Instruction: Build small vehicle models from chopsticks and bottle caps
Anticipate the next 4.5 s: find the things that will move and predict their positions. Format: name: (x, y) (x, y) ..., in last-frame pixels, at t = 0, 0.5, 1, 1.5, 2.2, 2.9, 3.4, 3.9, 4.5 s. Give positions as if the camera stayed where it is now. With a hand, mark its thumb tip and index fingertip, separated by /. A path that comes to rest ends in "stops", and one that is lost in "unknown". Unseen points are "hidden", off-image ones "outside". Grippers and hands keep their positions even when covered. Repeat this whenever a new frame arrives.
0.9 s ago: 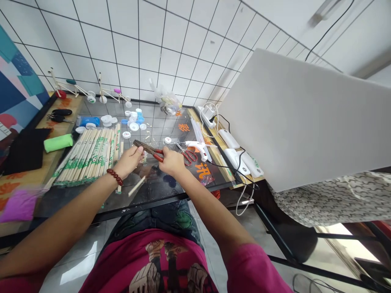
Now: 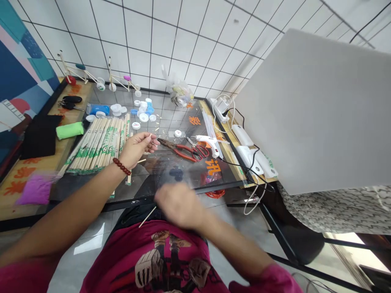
long wooden chopstick piece: (147, 216) (142, 219) (153, 169) (156, 191) stops
short wooden chopstick piece: (151, 138) (145, 135) (140, 134) (140, 133) (148, 136) (144, 137) (147, 139) (151, 142) (152, 143)
short wooden chopstick piece: (142, 161) (142, 161) (142, 161) (138, 162) (151, 139) (145, 140) (149, 139) (153, 141) (156, 139)
left hand: (155, 137)/(155, 138) (149, 132)/(149, 132) (145, 133)/(143, 131) (144, 133)/(142, 131) (151, 137)/(147, 133) (150, 133)/(150, 137) (153, 137)/(154, 137) (160, 141)/(157, 144) (157, 143)/(156, 141)
right hand: (160, 199)/(157, 195) (147, 221)/(150, 219) (158, 171)/(157, 173) (144, 158)/(144, 160) (150, 142)/(151, 144) (146, 145)/(148, 140) (148, 145)/(150, 135) (154, 139)/(151, 139) (156, 139)/(156, 141)

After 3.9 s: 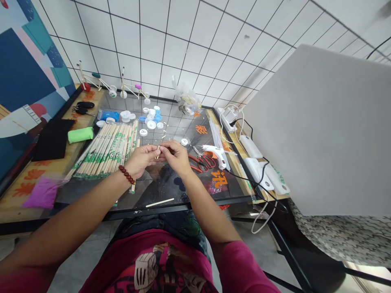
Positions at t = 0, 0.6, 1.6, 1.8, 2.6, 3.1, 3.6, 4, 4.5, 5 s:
long wooden chopstick piece: (159, 203) (159, 203) (169, 158) (161, 162) (158, 152) (159, 153) (159, 154) (160, 154) (175, 148) (161, 149)
short wooden chopstick piece: (159, 150) (163, 148) (161, 160) stops
left hand: (166, 151)/(163, 153) (163, 152)/(163, 149) (160, 145)/(157, 144) (164, 150)/(162, 150) (162, 150)/(157, 146) (163, 150)/(159, 147) (164, 151)/(160, 151) (165, 151)/(160, 151) (163, 149)/(160, 149) (164, 149)/(162, 147)
right hand: (160, 147)/(158, 148) (162, 147)/(162, 149) (173, 160)/(169, 162) (165, 159)/(161, 159) (157, 162)/(160, 153) (160, 160)/(157, 154) (161, 160)/(157, 154) (162, 161)/(157, 156) (168, 150)/(170, 150) (164, 154)/(164, 155)

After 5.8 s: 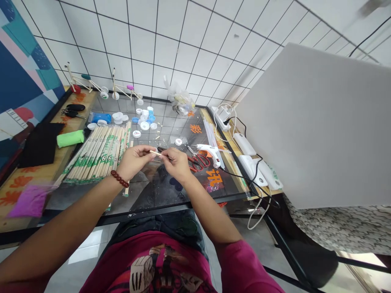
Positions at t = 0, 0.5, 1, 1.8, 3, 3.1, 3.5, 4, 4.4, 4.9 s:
red-handled pliers: (192, 162) (192, 162) (192, 162) (192, 162) (181, 149) (174, 156) (171, 158) (172, 162) (168, 162) (166, 162)
long wooden chopstick piece: (156, 153) (158, 142) (161, 151) (155, 149) (151, 145) (152, 145) (154, 150) (156, 153) (157, 155) (158, 156)
short wooden chopstick piece: (152, 148) (153, 149) hidden hidden (151, 156) (152, 157) (153, 162) hidden hidden hidden
left hand: (158, 155)/(157, 151) (159, 152)/(157, 156) (166, 161)/(164, 163) (164, 158)/(161, 160) (158, 153)/(157, 154) (159, 154)/(158, 156) (161, 158)/(158, 160) (164, 163)/(160, 164) (165, 164)/(161, 166) (160, 166)/(159, 169)
right hand: (160, 155)/(158, 158) (166, 146)/(167, 141) (157, 153)/(158, 157) (155, 157)/(154, 152) (179, 164)/(178, 159) (181, 173)/(174, 164) (185, 175)/(171, 169) (185, 176)/(176, 172) (182, 175)/(176, 168) (176, 175)/(171, 168)

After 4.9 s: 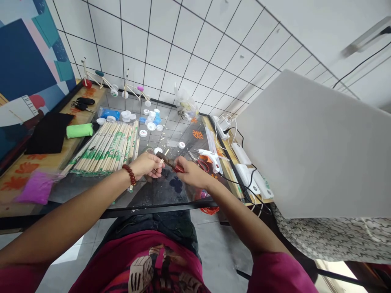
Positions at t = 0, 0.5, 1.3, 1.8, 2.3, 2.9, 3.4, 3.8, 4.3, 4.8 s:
red-handled pliers: (171, 163) (173, 166) (176, 166) (172, 161) (173, 162) (172, 161) (169, 156) (165, 152) (174, 153) (173, 154)
long wooden chopstick piece: (165, 155) (167, 157) (170, 154) (163, 151) (165, 151) (165, 150) (147, 178) stops
left hand: (166, 166)/(164, 169) (165, 167)/(165, 170) (170, 165)/(163, 172) (165, 161)/(164, 164) (169, 161)/(164, 166) (166, 159)/(162, 166) (163, 149)/(161, 155) (158, 146)/(153, 154) (150, 142)/(151, 147) (147, 137)/(147, 136)
right hand: (180, 175)/(175, 168) (181, 179)/(172, 173) (179, 188)/(178, 168) (184, 177)/(180, 165) (182, 173)/(179, 171) (177, 169)/(179, 168) (173, 167)/(173, 164) (172, 163)/(172, 158) (172, 162)/(183, 156) (176, 164)/(182, 159)

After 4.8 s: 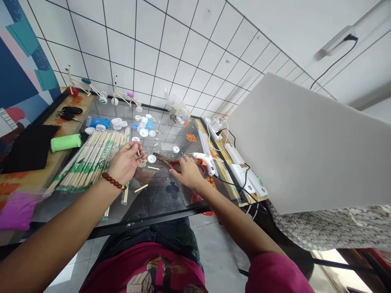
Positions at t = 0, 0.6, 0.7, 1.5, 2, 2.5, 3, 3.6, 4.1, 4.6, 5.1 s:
red-handled pliers: (167, 162) (164, 154) stops
long wooden chopstick piece: (141, 188) (141, 188) (141, 188) (141, 188) (156, 155) (152, 158) (149, 155) (154, 160) (155, 162) stops
short wooden chopstick piece: (139, 151) (135, 144) (136, 144) (140, 150) (150, 155) (150, 159) (147, 156) (152, 158) (153, 163) stops
left hand: (140, 145)/(140, 145) (139, 145)/(135, 140) (140, 145)/(136, 140) (145, 144)/(139, 147) (155, 152)/(152, 152) (157, 154)/(153, 156) (154, 151)/(149, 155) (161, 158)/(156, 160) (160, 157)/(156, 160) (159, 157)/(154, 159) (160, 159)/(156, 161)
right hand: (171, 171)/(177, 164) (155, 121)/(155, 120) (157, 121)/(156, 121) (157, 182)/(156, 181) (158, 159)/(158, 161) (158, 158)/(156, 159) (155, 169)/(155, 170) (155, 161)/(155, 164) (156, 168)/(153, 162) (153, 169)/(153, 161) (153, 169)/(154, 161)

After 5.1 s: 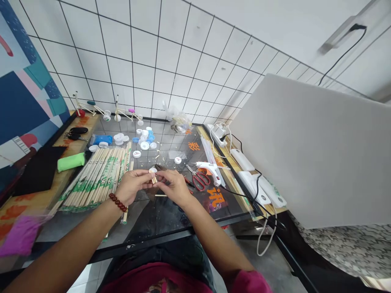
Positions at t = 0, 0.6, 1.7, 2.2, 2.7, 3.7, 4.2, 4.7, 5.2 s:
left hand: (159, 173)/(156, 175) (159, 174)/(157, 176) (159, 173)/(156, 174) (159, 173)/(156, 173) (159, 173)/(156, 174) (163, 178)/(160, 179) (162, 176)/(159, 174) (165, 179)/(162, 179) (159, 174)/(157, 175)
right hand: (153, 184)/(153, 175) (168, 174)/(164, 178) (156, 186)/(155, 164) (152, 185)/(156, 174) (167, 173)/(162, 175) (165, 179)/(152, 171) (155, 180)/(157, 188) (165, 179)/(152, 172) (157, 183)/(156, 170)

